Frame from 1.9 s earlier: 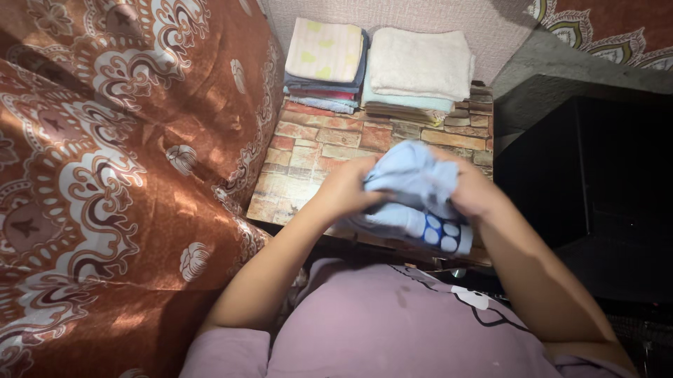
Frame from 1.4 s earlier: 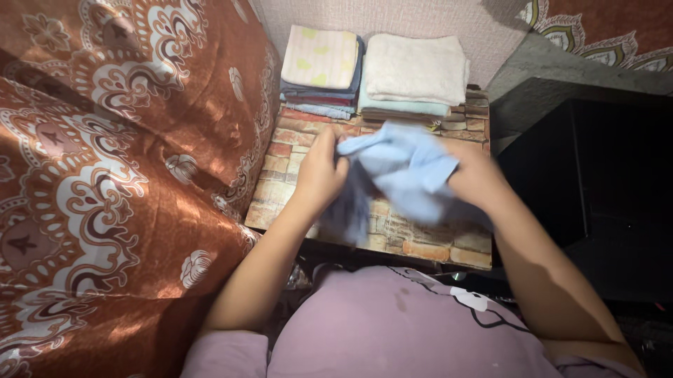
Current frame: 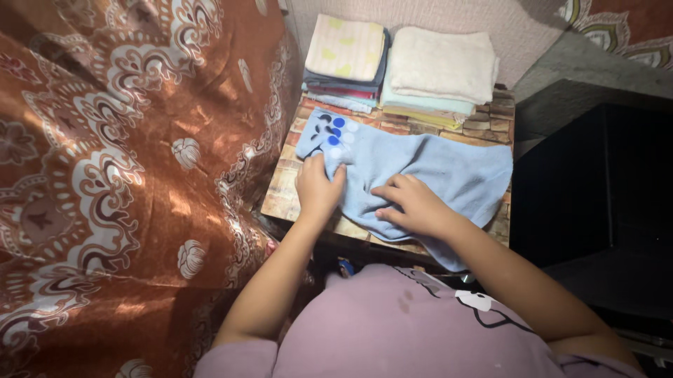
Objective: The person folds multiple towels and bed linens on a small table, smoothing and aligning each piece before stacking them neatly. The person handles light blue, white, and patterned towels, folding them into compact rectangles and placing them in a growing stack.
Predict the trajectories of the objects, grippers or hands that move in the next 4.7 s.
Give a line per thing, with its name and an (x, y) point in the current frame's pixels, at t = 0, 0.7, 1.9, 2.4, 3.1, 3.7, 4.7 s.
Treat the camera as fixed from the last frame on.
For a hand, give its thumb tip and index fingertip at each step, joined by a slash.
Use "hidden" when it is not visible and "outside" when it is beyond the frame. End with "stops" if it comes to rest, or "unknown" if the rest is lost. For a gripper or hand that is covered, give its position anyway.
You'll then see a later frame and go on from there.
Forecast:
light blue towel with dotted band: (400, 181) (446, 200) (417, 195) (409, 193) (405, 188) (402, 184) (396, 166)
left hand: (341, 165)/(326, 153) (433, 181)/(433, 175) (391, 148)/(391, 136) (365, 142)/(353, 128) (397, 173)/(400, 135) (398, 184)/(404, 148) (379, 240)/(404, 200)
right hand: (381, 215)/(375, 191) (483, 173)/(482, 149) (443, 177)/(431, 146) (450, 168)/(447, 143) (459, 174)/(463, 138) (417, 170)/(418, 138) (417, 227)/(408, 214)

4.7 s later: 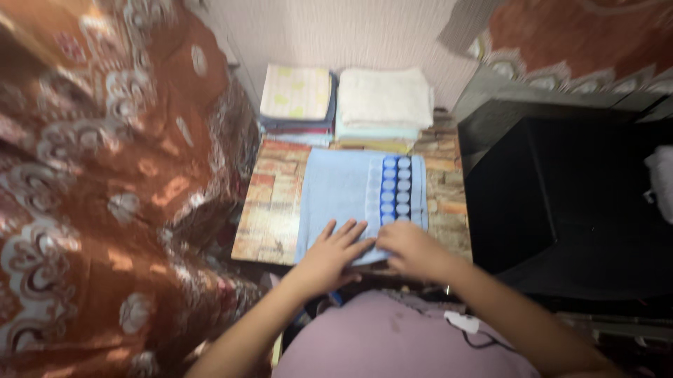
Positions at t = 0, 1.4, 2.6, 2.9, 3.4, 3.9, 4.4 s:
light blue towel with dotted band: (361, 205) (367, 221) (379, 232) (381, 222) (376, 214) stops
left hand: (355, 280)/(372, 237) (328, 269)/(325, 251) (316, 245)/(321, 238) (327, 213)/(317, 212) (324, 196)/(322, 189) (327, 214)/(323, 175) (371, 237)/(359, 198)
right hand: (389, 261)/(379, 250) (413, 245)/(406, 227) (440, 241)/(445, 233) (440, 210)/(443, 190) (429, 202)/(419, 187) (425, 219)/(419, 183) (383, 231)/(382, 199)

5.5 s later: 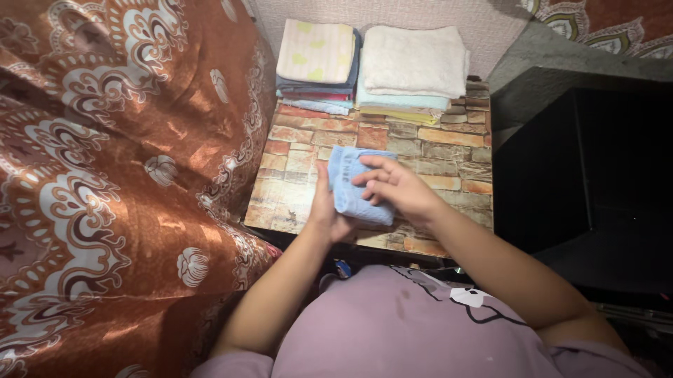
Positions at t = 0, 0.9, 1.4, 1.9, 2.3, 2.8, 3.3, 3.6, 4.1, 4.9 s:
light blue towel with dotted band: (361, 187) (344, 179) (362, 161) (524, 161) outside outside outside outside hidden hidden
pale pink heart-print towel with yellow trim: (316, 51) (316, 51) (316, 51) (316, 51) (316, 51) (316, 51) (316, 51) (316, 51) (370, 47) (410, 167)
left hand: (319, 166)/(363, 165) (328, 181)/(315, 171) (331, 147)/(337, 140) (504, 153)/(495, 117) outside outside outside (568, 165)/(565, 160) (409, 80)/(401, 61) (371, 135)/(368, 133)
right hand: (371, 185)/(361, 162) (329, 230)/(334, 171) (363, 190)/(369, 149) (527, 177)/(567, 142) outside outside outside (565, 201)/(588, 141) (410, 128)/(417, 89) (415, 146)/(414, 137)

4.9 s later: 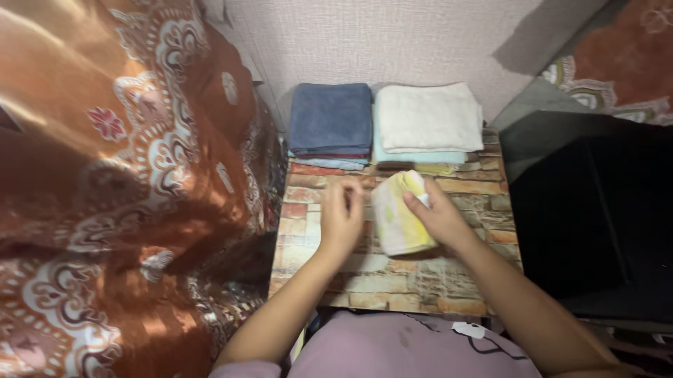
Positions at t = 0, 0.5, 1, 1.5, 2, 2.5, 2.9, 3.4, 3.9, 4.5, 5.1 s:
pale pink heart-print towel with yellow trim: (403, 213) (415, 229) (411, 230) (403, 239) (413, 256) (392, 237) (392, 233) (398, 237) (425, 261) (377, 196) (368, 237)
left hand: (363, 192)/(359, 189) (401, 226)/(399, 227) (395, 224)/(398, 227) (352, 212)/(359, 218) (392, 247)/(390, 222) (343, 218)/(352, 211) (334, 209)/(371, 199) (386, 229)/(395, 216) (360, 242)/(362, 234) (354, 243)/(357, 233) (423, 266)/(418, 232)
right hand: (406, 197)/(403, 186) (432, 227)/(422, 210) (432, 237)/(429, 222) (463, 211)/(458, 207) (428, 243)/(432, 242) (448, 237)/(449, 213) (434, 218)/(414, 209) (430, 228)/(463, 189) (457, 246)/(459, 239) (467, 236)/(472, 232) (450, 241)/(462, 221)

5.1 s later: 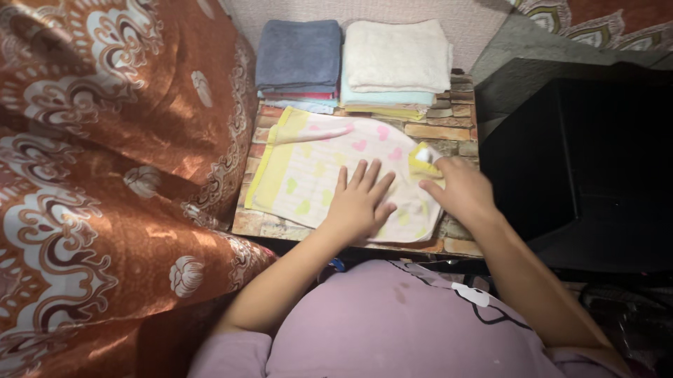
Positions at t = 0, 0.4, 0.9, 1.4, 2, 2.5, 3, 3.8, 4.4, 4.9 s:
pale pink heart-print towel with yellow trim: (342, 176) (339, 174) (338, 177) (352, 173) (353, 190) (348, 193) (354, 186) (358, 190) (363, 187) (369, 191)
left hand: (391, 205)/(389, 171) (393, 198)/(386, 171) (394, 176)/(404, 157) (397, 186)/(397, 164) (311, 156)/(353, 144) (317, 203)/(321, 189) (318, 212)/(318, 205) (281, 165)/(322, 171) (323, 192)/(309, 142) (322, 207)/(324, 168)
right hand: (421, 182)/(436, 163) (435, 195)/(435, 187) (399, 217)/(425, 147) (478, 159)/(457, 144) (397, 199)/(373, 153) (386, 153)/(374, 142) (401, 118)/(403, 116) (366, 210)/(358, 161) (369, 215)/(362, 160) (388, 204)/(384, 147)

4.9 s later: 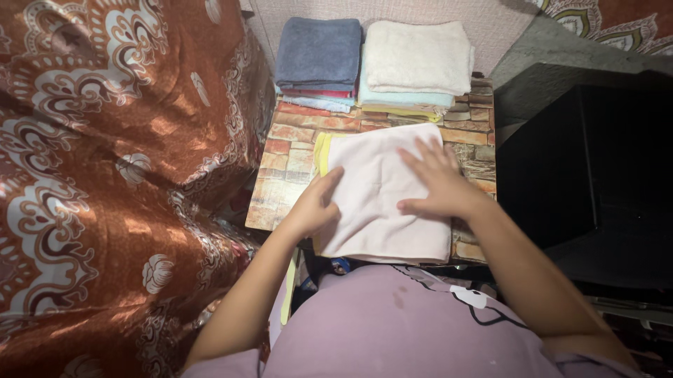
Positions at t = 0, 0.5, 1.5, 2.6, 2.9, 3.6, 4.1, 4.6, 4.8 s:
pale pink heart-print towel with yellow trim: (383, 194) (369, 174) (363, 176) (366, 181) (369, 179) (365, 179) (370, 173) (372, 166) (373, 166)
left hand: (335, 208)/(339, 169) (332, 177)/(327, 141) (348, 229)/(345, 214) (363, 175)/(343, 135) (339, 156)/(317, 124) (365, 236)/(372, 226) (342, 190)/(350, 184) (317, 166)/(324, 159) (328, 172)/(321, 148)
right hand: (402, 208)/(400, 150) (390, 236)/(380, 196) (405, 244)/(408, 234) (379, 174)/(391, 134) (393, 183)/(397, 151) (421, 231)/(411, 225) (427, 167)/(418, 166) (424, 140)/(431, 115) (427, 144)/(415, 120)

